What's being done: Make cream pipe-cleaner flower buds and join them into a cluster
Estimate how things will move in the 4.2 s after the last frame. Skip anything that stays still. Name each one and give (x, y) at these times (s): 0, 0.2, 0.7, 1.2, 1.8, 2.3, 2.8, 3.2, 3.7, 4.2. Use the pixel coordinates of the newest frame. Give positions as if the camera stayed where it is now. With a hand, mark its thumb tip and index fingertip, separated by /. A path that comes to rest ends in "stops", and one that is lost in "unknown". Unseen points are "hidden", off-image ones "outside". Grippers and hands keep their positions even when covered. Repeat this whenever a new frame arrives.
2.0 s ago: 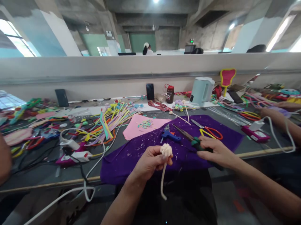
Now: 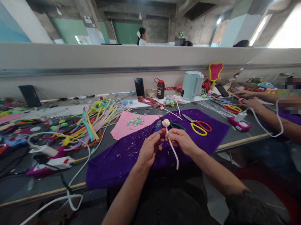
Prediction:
larger cream pipe-cleaner flower bud with stem: (166, 124) (167, 123) (165, 128) (166, 127) (155, 111) (153, 113) (151, 118) (153, 117) (151, 119) (150, 115)
left hand: (161, 136)/(164, 131) (160, 137)/(161, 133) (162, 142)/(160, 143) (151, 135)/(152, 135) (149, 128)/(154, 126) (151, 126)/(150, 128) (152, 123)/(155, 122) (155, 120)/(156, 123) (154, 122)/(154, 124) (149, 118)/(151, 119)
right hand: (168, 135)/(168, 138) (170, 135)/(170, 138) (169, 140)/(169, 143) (171, 139)/(171, 141) (161, 119)/(162, 121) (158, 121)/(158, 123) (156, 123)/(157, 127) (155, 122)/(156, 127) (154, 124)/(154, 131) (165, 109)/(165, 110)

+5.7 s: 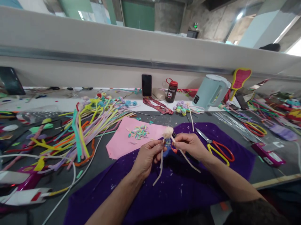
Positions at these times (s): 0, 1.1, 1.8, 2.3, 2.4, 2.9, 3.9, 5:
larger cream pipe-cleaner flower bud with stem: (166, 136) (170, 137) (170, 137) (173, 137) (173, 137) (170, 133) (173, 138) (174, 135)
smaller cream pipe-cleaner flower bud with stem: (170, 131) (160, 139) (159, 139) (160, 139) (159, 139) (154, 137) (153, 134) (155, 134)
left hand: (164, 144)/(165, 146) (168, 148)/(168, 147) (167, 147)/(167, 147) (168, 149)/(167, 147) (169, 149)/(168, 146) (166, 144)/(164, 143) (167, 145)/(167, 145) (169, 144)/(168, 148)
right hand: (174, 145)/(173, 147) (170, 148)/(170, 152) (170, 149)/(169, 151) (170, 150)/(170, 152) (170, 149)/(169, 151) (170, 148)/(169, 150) (168, 148)/(166, 148) (170, 152)/(167, 151)

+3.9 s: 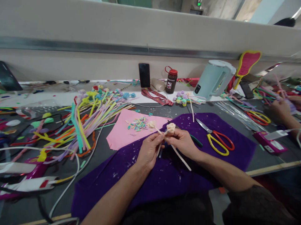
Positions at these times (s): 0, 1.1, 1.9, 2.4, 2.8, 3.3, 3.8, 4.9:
larger cream pipe-cleaner flower bud with stem: (171, 129) (172, 126) (175, 123) (174, 125) (173, 123) (171, 125) (171, 125) (183, 139)
smaller cream pipe-cleaner flower bud with stem: (152, 125) (153, 125) (162, 124) (157, 124) (158, 127) (158, 126) (157, 125) (171, 130)
left hand: (165, 136)/(166, 136) (167, 135)/(166, 139) (173, 135)/(172, 136) (170, 136)/(170, 140) (173, 137)/(173, 139) (170, 136)/(170, 137) (170, 135)/(170, 139) (176, 146)/(175, 150)
right hand: (166, 139)/(164, 138) (168, 143)/(165, 142) (174, 142)/(170, 139) (173, 137)/(171, 135) (173, 135)/(173, 135) (174, 134)/(172, 135) (180, 131)/(177, 130) (181, 129)/(175, 127)

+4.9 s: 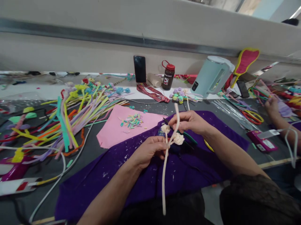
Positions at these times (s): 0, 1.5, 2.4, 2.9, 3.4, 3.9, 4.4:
larger cream pipe-cleaner flower bud with stem: (178, 139) (160, 118) (163, 121) (161, 123) (163, 124) stops
smaller cream pipe-cleaner flower bud with stem: (166, 129) (144, 121) (145, 125) (148, 125) (151, 125) (151, 124) (151, 131)
left hand: (170, 145)/(169, 149) (157, 130)/(158, 135) (161, 133)/(159, 135) (163, 134)/(160, 136) (163, 134)/(161, 136) (163, 134)/(161, 135) (167, 137)/(166, 133)
right hand: (176, 128)/(170, 125) (178, 121)/(175, 117) (166, 135)/(160, 133) (166, 137)/(162, 138) (166, 137)/(162, 138) (169, 137)/(163, 137) (172, 134)/(167, 135)

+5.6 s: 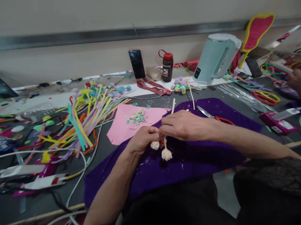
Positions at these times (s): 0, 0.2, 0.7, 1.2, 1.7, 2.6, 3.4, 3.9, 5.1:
larger cream pipe-cleaner flower bud with stem: (166, 154) (166, 149) (169, 146) (163, 158) (173, 164) (168, 160) (159, 148) (164, 146) (170, 129)
smaller cream pipe-cleaner flower bud with stem: (155, 145) (156, 142) (159, 140) (160, 146) (162, 151) (161, 148) (159, 149) (158, 150) hidden
left hand: (165, 136)/(165, 139) (165, 131)/(164, 135) (165, 129)/(164, 131) (171, 139)/(170, 140) (173, 142)/(173, 147) (172, 138)/(170, 143) (168, 135)/(168, 138) (169, 137)/(171, 140) (167, 136)/(168, 137)
right hand: (166, 131)/(165, 133) (170, 129)/(167, 130) (170, 130)/(167, 131) (173, 138)/(168, 135) (173, 139)/(172, 140) (173, 137)/(169, 136) (170, 134)/(168, 134) (171, 137)/(169, 136) (169, 134)/(169, 134)

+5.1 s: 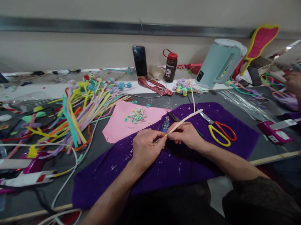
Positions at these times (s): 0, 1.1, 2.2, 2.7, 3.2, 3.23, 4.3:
larger cream pipe-cleaner flower bud with stem: (170, 131) (158, 160) (162, 167) (164, 164) (159, 156) (158, 156) (165, 152)
left hand: (167, 138)/(168, 139) (170, 146)/(171, 151) (172, 147)/(171, 151) (173, 147)/(173, 148) (169, 140)/(168, 143) (169, 140)/(168, 143) (170, 141)/(172, 144)
right hand: (169, 136)/(168, 136) (172, 145)/(172, 145) (174, 144)/(168, 142) (172, 142)/(170, 143) (171, 139)/(165, 136) (171, 139)/(165, 136) (174, 141)/(171, 140)

